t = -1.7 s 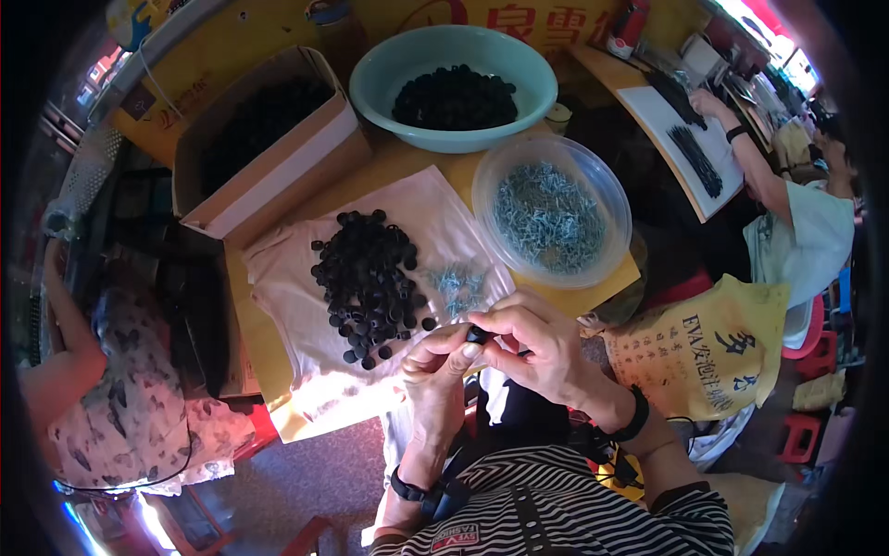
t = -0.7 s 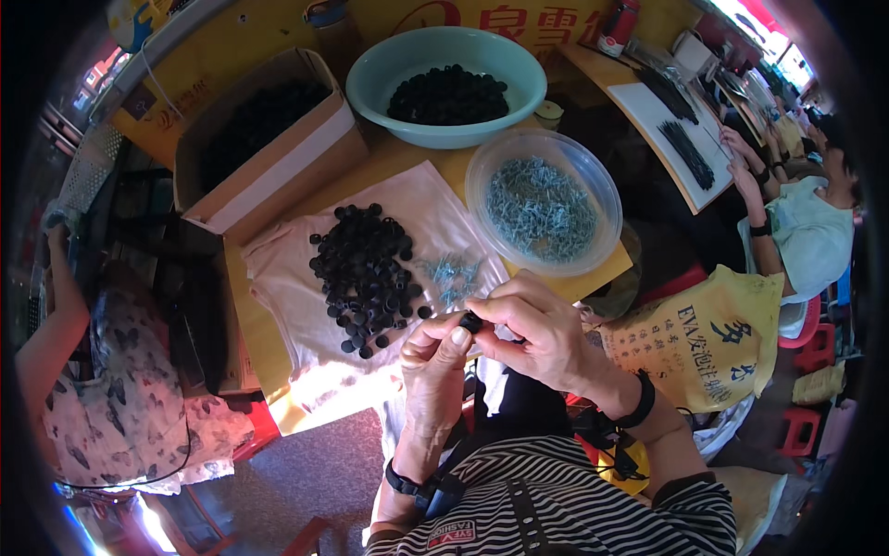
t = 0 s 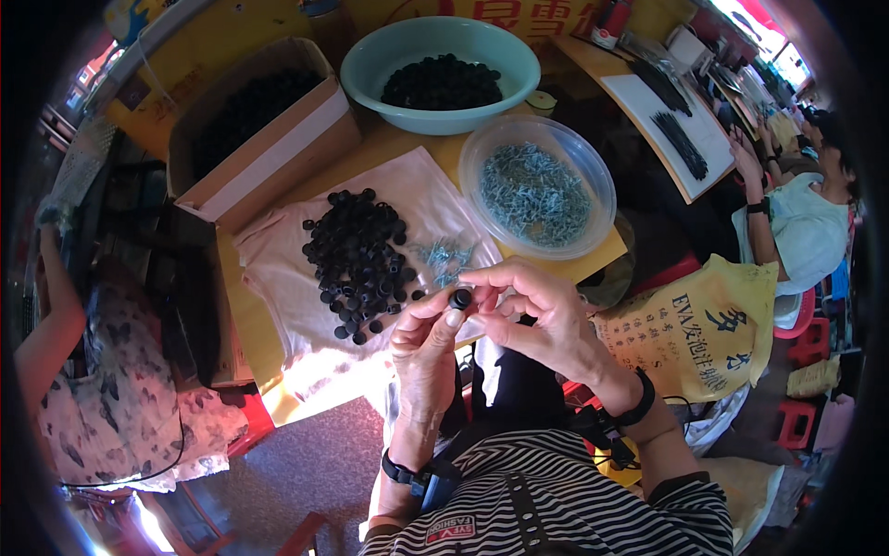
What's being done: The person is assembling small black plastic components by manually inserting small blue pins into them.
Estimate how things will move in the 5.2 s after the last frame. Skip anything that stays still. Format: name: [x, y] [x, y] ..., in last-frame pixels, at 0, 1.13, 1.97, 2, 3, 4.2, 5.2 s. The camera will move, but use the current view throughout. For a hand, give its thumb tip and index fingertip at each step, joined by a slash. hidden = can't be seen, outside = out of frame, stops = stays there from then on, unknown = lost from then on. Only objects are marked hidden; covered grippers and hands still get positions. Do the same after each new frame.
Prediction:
black plastic cap assembly: [460, 299] [435, 304] [450, 279] [454, 255] hidden hidden hidden
small black plastic insert: hidden hidden hidden hidden hidden [375, 293] [481, 301]
left hand: [454, 319]/[446, 299] [412, 313]/[435, 303] [435, 315]/[452, 300] [434, 316]/[451, 300] [359, 338]/[349, 318] [364, 336]/[356, 321] [435, 293]/[433, 285]
right hand: [482, 324]/[468, 281] [459, 324]/[452, 281] [457, 281]/[451, 253] [458, 266]/[453, 239] [421, 320]/[410, 305] [385, 299]/[376, 286] [489, 311]/[490, 296]

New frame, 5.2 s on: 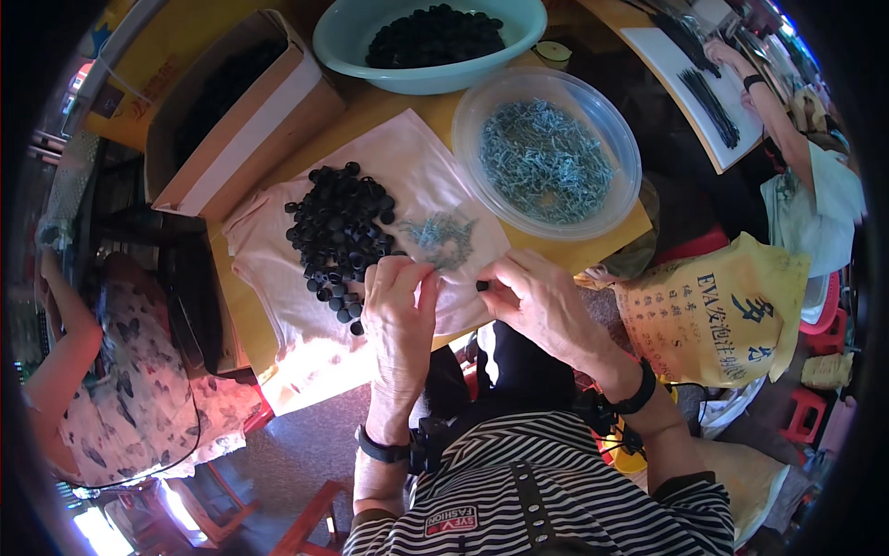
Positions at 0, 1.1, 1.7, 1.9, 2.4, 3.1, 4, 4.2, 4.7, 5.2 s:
small black plastic insert: [482, 285] [475, 280] [460, 302] [459, 305] [474, 315] [470, 326] [461, 333] [467, 335] [477, 315] [485, 319]
black plastic cap: hidden hidden hidden hidden hidden hidden [434, 333] [437, 341] [447, 336] [455, 338]
small blue pin: hidden hidden [450, 309] [453, 311] [466, 317] [468, 322] [455, 337] [460, 339] [474, 322] [478, 322]
left hand: [430, 277]/[427, 269] [427, 308]/[422, 298] [448, 318]/[421, 286] [449, 321]/[419, 284] [461, 332]/[440, 293] [410, 329]/[396, 307] [440, 354]/[418, 320] [443, 362]/[425, 327] [449, 358]/[430, 327] [454, 360]/[438, 330]
right hand: [492, 296]/[492, 280] [492, 279]/[467, 265] [474, 298]/[456, 287] [475, 307]/[457, 292] [485, 323]/[472, 308] [477, 326]/[468, 315] [467, 349]/[453, 321] [478, 346]/[462, 320] [497, 317]/[469, 298] [499, 330]/[480, 298]

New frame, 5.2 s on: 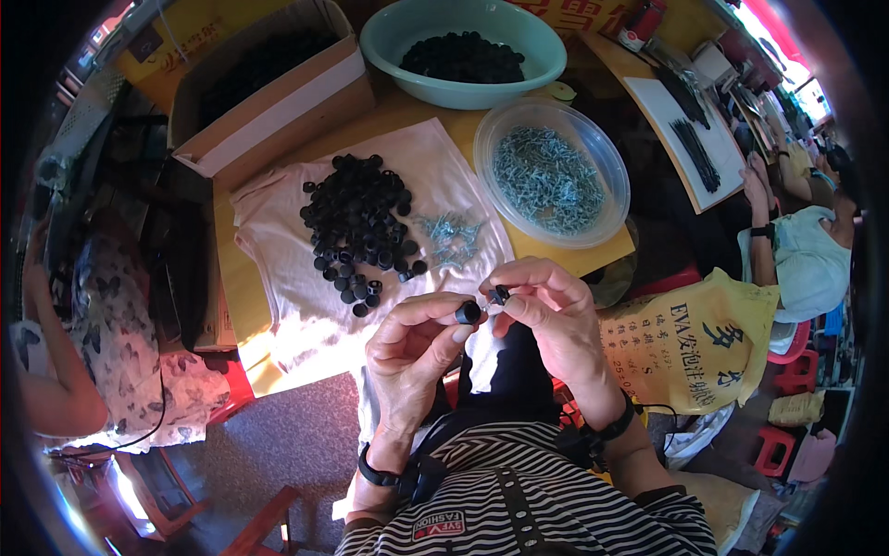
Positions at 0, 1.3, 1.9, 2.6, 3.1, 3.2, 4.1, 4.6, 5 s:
small black plastic insert: [499, 295] [477, 297] [481, 303] [493, 72] hidden hidden hidden hidden hidden
black plastic cap: [468, 313] [466, 306] [478, 306] [493, 72] hidden hidden hidden hidden hidden
left hand: [464, 334]/[453, 303] [466, 327]/[457, 297] [476, 323]/[467, 302] [359, 306]/[351, 287] [356, 301]/[352, 283] [344, 299]/[341, 283] [338, 267]/[337, 254] [322, 285]/[319, 274] [341, 269]/[337, 253]
right hand: [511, 305]/[496, 277] [489, 308]/[477, 279] [483, 317]/[483, 280] [492, 87]/[499, 75] [439, 230]/[434, 209] [428, 286]/[420, 268] [385, 251]/[385, 241] [354, 229]/[360, 223] [366, 223]/[363, 226]

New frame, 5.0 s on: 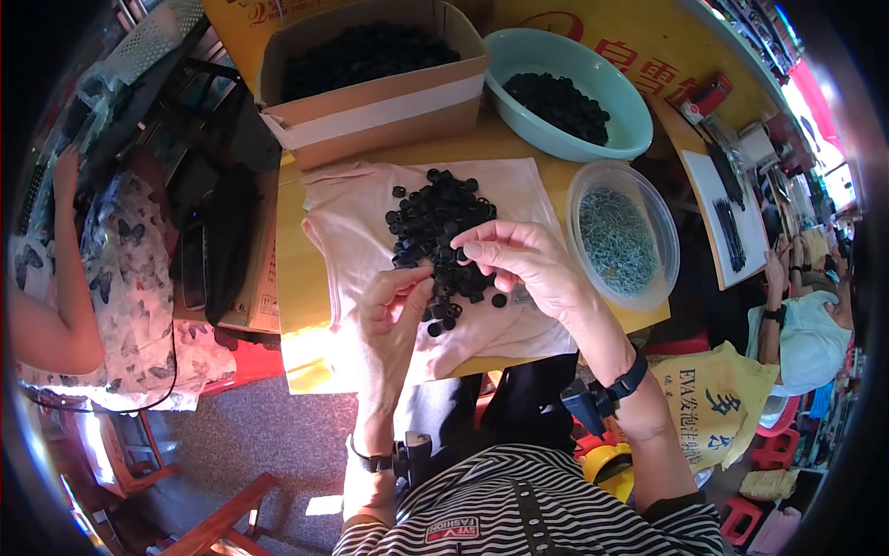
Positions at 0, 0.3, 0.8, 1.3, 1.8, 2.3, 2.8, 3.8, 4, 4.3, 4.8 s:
small black plastic insert: [461, 256] [495, 316] [548, 385] [543, 376] [518, 380] [517, 377] [563, 363] [549, 329] [552, 329] [550, 327] [563, 322]
left hand: [428, 285]/[424, 268] [489, 331]/[482, 307] [534, 396]/[540, 382] [532, 385]/[536, 369] [512, 391]/[511, 372] [509, 382]/[510, 370] [518, 371]/[520, 357] [508, 343]/[518, 328] [514, 341]/[523, 328] [518, 338]/[523, 328] [525, 334]/[521, 324]
right hand: [471, 249]/[460, 249] [510, 318]/[501, 310] [560, 385]/[543, 375] [552, 386]/[549, 368] [536, 385]/[532, 375] [532, 387]/[534, 364] [561, 377]/[565, 356] [555, 341]/[554, 323] [556, 339]/[558, 324] [557, 336]/[560, 325] [568, 332]/[568, 317]

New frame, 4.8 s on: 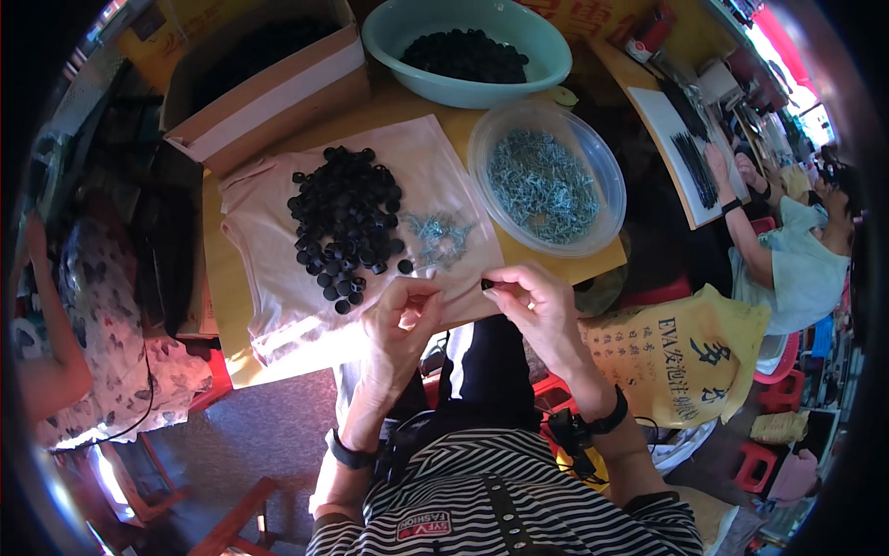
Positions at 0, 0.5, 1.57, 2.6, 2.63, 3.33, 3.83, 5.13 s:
small black plastic insert: [486, 284] [498, 291] [478, 298] [456, 307] [456, 307] [438, 314] [451, 319] [443, 316]
small blue pin: hidden [488, 297] [463, 302] [448, 309] [448, 310] hidden hidden hidden
left hand: [443, 302]/[437, 292] [477, 308]/[474, 295] [445, 304]/[442, 292] [435, 315]/[428, 305] [433, 316]/[427, 305] [426, 321]/[421, 317] [434, 336]/[429, 326] [437, 323]/[419, 296]
right hand: [493, 294]/[491, 277] [516, 288]/[493, 275] [495, 302]/[472, 286] [471, 316]/[456, 300] [470, 316]/[455, 299] [451, 324]/[435, 303] [466, 328]/[449, 307] [456, 331]/[446, 302]

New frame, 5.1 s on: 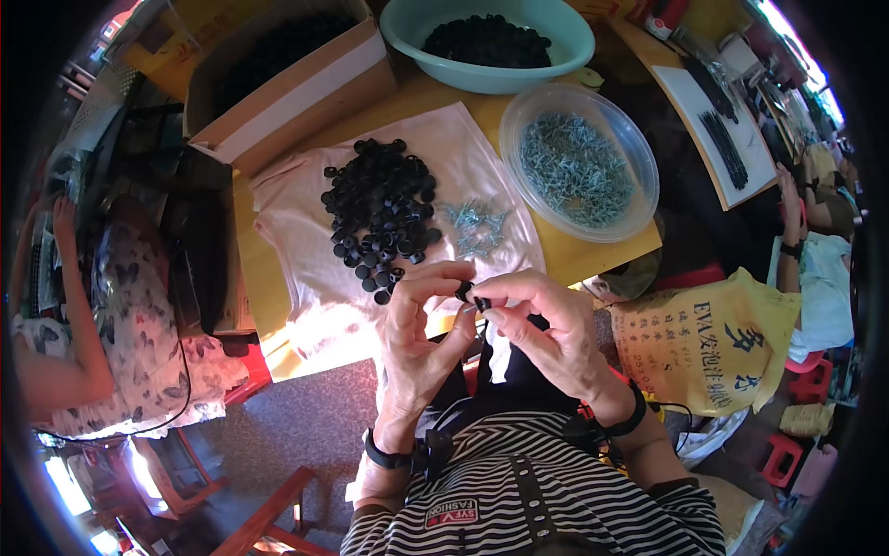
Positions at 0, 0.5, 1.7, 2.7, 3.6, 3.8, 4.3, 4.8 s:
small black plastic insert: [482, 303] [507, 300] [527, 284] [502, 296] [503, 289] [499, 286] [496, 283] [494, 280]
small blue pin: hidden [500, 306] [523, 289] hidden hidden hidden hidden hidden
black plastic cap: [464, 291] [481, 310] [486, 302] [484, 301] [496, 295] [494, 292] [494, 287] [492, 283]
left hand: [476, 311]/[457, 283] [479, 333]/[466, 301] [485, 320]/[475, 290] [478, 321]/[469, 294] [486, 317]/[480, 287] [488, 311]/[481, 283] [493, 308]/[482, 282] [485, 302]/[476, 280]
right hand: [495, 318]/[485, 289] [523, 308]/[505, 284] [544, 287]/[522, 267] [512, 312]/[512, 280] [516, 304]/[504, 275] [517, 298]/[505, 267] [505, 300]/[502, 264] [503, 294]/[496, 264]

